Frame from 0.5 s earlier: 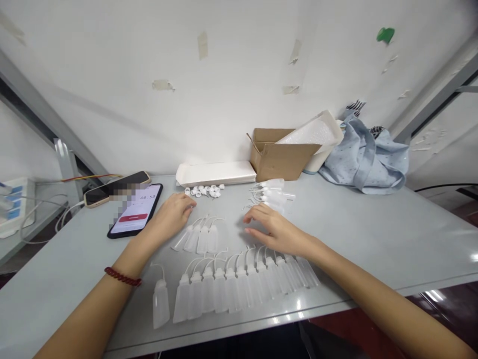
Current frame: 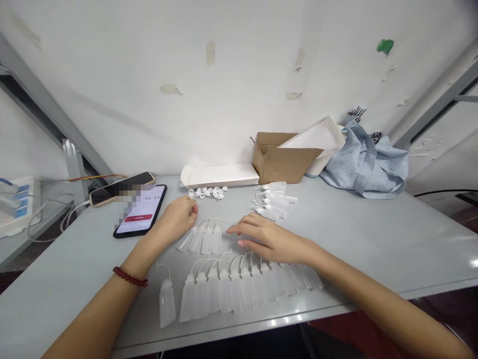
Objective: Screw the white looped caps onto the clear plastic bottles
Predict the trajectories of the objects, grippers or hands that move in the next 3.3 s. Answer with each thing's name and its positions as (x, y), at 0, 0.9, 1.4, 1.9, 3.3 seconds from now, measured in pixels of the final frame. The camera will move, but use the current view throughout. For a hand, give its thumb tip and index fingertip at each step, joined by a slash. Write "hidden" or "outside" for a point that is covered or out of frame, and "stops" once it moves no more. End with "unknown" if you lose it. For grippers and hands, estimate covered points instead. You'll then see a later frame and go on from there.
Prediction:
white looped cap: (195, 208) (208, 206) (225, 211) (229, 216) (230, 222)
clear plastic bottle: (216, 240) (234, 231) (238, 221) (244, 227) (246, 227)
left hand: (192, 212)/(198, 215) (214, 209)/(213, 202) (227, 213)/(224, 209) (232, 219)/(227, 213) (234, 218)/(233, 231)
right hand: (240, 242)/(227, 235) (232, 235)/(232, 240) (238, 228)/(248, 228) (240, 223)/(247, 223) (241, 221)/(248, 221)

